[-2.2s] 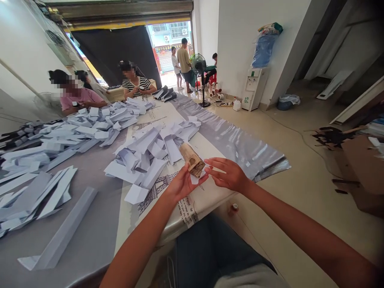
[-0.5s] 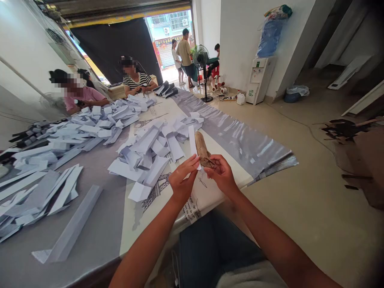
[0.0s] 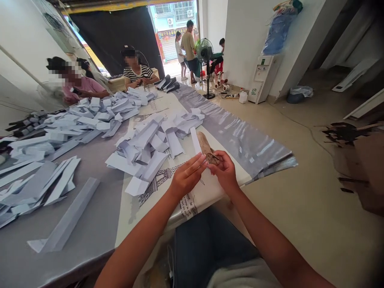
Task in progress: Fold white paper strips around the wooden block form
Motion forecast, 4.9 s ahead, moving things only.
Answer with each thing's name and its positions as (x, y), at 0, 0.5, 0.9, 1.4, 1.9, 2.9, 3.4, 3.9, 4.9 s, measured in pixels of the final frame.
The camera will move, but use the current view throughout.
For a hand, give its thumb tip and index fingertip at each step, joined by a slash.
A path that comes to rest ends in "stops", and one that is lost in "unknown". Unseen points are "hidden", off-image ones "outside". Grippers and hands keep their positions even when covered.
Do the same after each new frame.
wooden block form: (208, 150) (204, 150) (195, 153) (190, 167) (193, 173) (196, 185) (196, 189) (187, 181) (186, 175)
white paper strip: (196, 142) (195, 135) (195, 122) (181, 131) (189, 130) (196, 157) (200, 159) (195, 179) (196, 178)
left hand: (200, 173)/(208, 164) (198, 171)/(198, 155) (189, 153)/(200, 150) (191, 157)/(195, 151) (199, 165)/(200, 153) (201, 166)/(209, 162) (199, 161)/(213, 167) (184, 154)/(206, 167) (182, 154)/(202, 170)
right hand: (208, 164)/(213, 156) (202, 171)/(207, 163) (196, 180)/(196, 176) (199, 198)/(195, 196) (188, 138)/(187, 135) (204, 156)/(187, 151) (210, 171)/(192, 159) (198, 162)/(192, 146) (206, 166)/(193, 152)

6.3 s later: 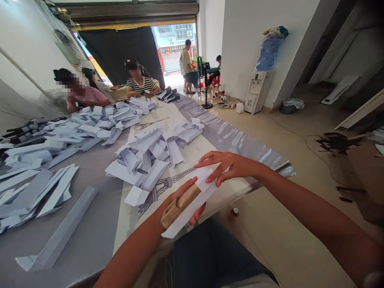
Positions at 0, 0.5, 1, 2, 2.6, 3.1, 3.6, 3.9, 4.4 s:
wooden block form: (186, 199) (194, 199) (194, 197) (211, 175) (212, 174) (214, 174) (219, 174) (223, 174) (219, 179)
white paper strip: (195, 202) (206, 196) (205, 195) (206, 182) (207, 181) (214, 183) (219, 184) (222, 182) (212, 185)
left hand: (196, 176)/(201, 212) (199, 176)/(212, 203) (197, 172)/(210, 198) (189, 162)/(193, 157) (193, 169)/(192, 155) (190, 168)/(192, 158) (193, 176)/(199, 173) (195, 174)/(201, 169) (192, 166)/(191, 169)
right hand: (218, 186)/(209, 184) (211, 166)/(205, 163) (210, 162)/(207, 154) (210, 167)/(203, 175) unknown

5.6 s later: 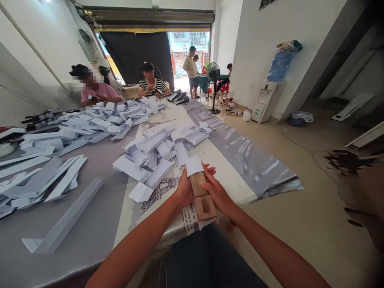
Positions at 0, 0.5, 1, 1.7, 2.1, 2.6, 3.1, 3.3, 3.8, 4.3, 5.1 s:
wooden block form: (201, 190) (196, 188) (196, 187) (196, 188) (198, 190) (198, 190) (198, 191) (198, 192) (197, 192) (197, 192) (187, 188)
left hand: (192, 163)/(209, 165) (184, 160)/(199, 164) (185, 161)/(199, 166) (187, 163)/(199, 171) (188, 164)/(198, 170) (186, 163)/(199, 166) (188, 164)/(199, 171) (189, 164)/(199, 171) (190, 164)/(200, 171) (190, 164)/(200, 172) (187, 163)/(196, 163)
right hand: (202, 182)/(200, 165) (199, 155)/(194, 152) (195, 157)/(189, 159) (191, 162)/(190, 164) (189, 164)/(190, 166) (189, 165)/(190, 165) (190, 165)/(188, 164) (191, 164)/(188, 165) (191, 163)/(189, 165) (192, 163)/(190, 166) (196, 156)/(186, 155)

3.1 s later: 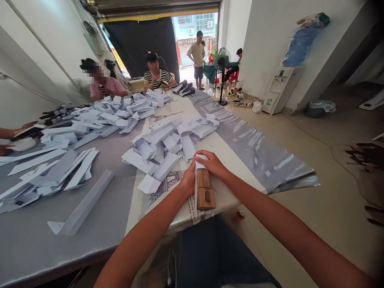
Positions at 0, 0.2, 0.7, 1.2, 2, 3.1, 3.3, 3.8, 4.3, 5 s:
wooden block form: (205, 185) (205, 186) (204, 186) (204, 186) (193, 182) (192, 187) (192, 186) (193, 186) (196, 187) (201, 182)
left hand: (195, 158)/(206, 164) (195, 157)/(206, 164) (196, 157)/(207, 165) (197, 157)/(207, 166) (193, 157)/(203, 157) (197, 160)/(204, 164) (198, 160)/(203, 166) (198, 157)/(204, 167) (199, 160)/(207, 164) (189, 156)/(204, 160)
right hand: (196, 158)/(194, 157) (198, 158)/(195, 158) (198, 156)/(195, 159) (198, 156)/(197, 160) (203, 150)/(193, 148) (202, 153)/(198, 155) (202, 154)/(198, 155) (200, 157)/(200, 157) (201, 154)/(197, 153) (201, 153)/(205, 163)

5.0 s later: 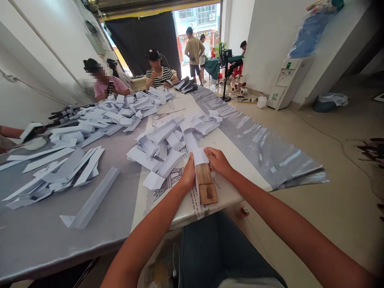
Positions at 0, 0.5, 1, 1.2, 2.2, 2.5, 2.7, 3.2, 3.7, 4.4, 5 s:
wooden block form: (205, 178) (202, 174) (212, 176) (213, 178) (201, 170) (200, 171) (190, 169) (186, 153) (182, 137) (185, 140) (184, 141)
white paper strip: (200, 158) (194, 153) (205, 176) (204, 177) (193, 155) (195, 152) (194, 149) (187, 174) (187, 142) (188, 144) (190, 144)
left hand: (192, 153)/(207, 157) (187, 152)/(197, 156) (194, 152)/(198, 149) (192, 154)/(196, 148) (188, 151)/(202, 157) (191, 151)/(202, 155) (191, 152)/(197, 151) unknown
right hand: (204, 150)/(208, 160) (201, 155)/(207, 163) (200, 150)/(210, 158) (195, 152)/(203, 160) (193, 141)/(189, 147) unknown

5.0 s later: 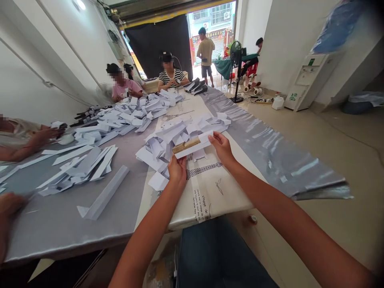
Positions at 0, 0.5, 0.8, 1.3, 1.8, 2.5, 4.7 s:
wooden block form: (189, 144) (188, 148) (193, 151) (196, 148) (200, 146) (195, 165) (231, 162)
white paper strip: (194, 147) (199, 150) (203, 150) (203, 148) (205, 148) (199, 147) hidden
left hand: (176, 153)/(177, 150) (175, 152)/(181, 147) (186, 152)/(194, 148) (186, 151)/(193, 152) (190, 152)/(197, 151) unknown
right hand: (210, 136)/(209, 133) (205, 147)/(212, 137) (203, 148)/(213, 139) (211, 135)/(214, 133) (216, 137)/(216, 123) (202, 142)/(198, 148) (243, 175)/(241, 166)

